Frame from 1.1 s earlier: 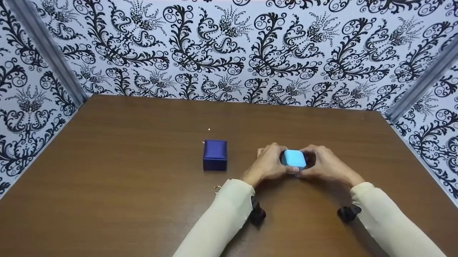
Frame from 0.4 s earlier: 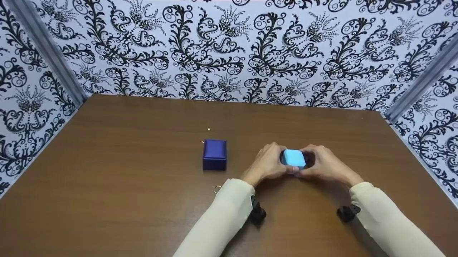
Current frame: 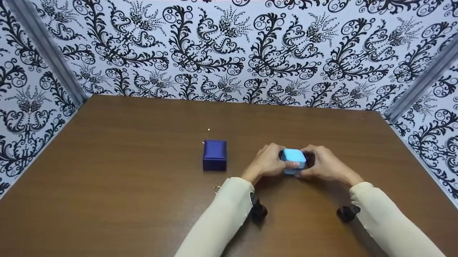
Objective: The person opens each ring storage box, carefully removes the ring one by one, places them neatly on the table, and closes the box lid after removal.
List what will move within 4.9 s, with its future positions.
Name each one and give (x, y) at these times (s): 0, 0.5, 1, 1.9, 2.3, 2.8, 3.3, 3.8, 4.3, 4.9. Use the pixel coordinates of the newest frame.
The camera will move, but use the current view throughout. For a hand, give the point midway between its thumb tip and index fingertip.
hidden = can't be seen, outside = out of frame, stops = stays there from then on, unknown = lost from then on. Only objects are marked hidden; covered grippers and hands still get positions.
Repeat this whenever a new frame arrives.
left hand: (296, 163) (296, 160) (296, 158) (293, 151) (292, 152) (285, 160) (289, 167) stops

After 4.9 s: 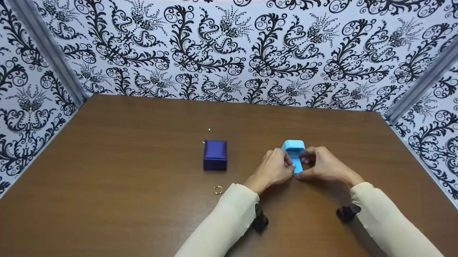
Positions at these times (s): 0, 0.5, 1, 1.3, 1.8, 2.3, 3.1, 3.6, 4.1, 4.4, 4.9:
thin silver ring: (293, 166) (295, 176) (294, 184) (293, 189) (292, 198) stops
left hand: (293, 168) (295, 180) (289, 195) (288, 193) (288, 188) (288, 159) (291, 151) (291, 150) (294, 154) (293, 155) (294, 160)

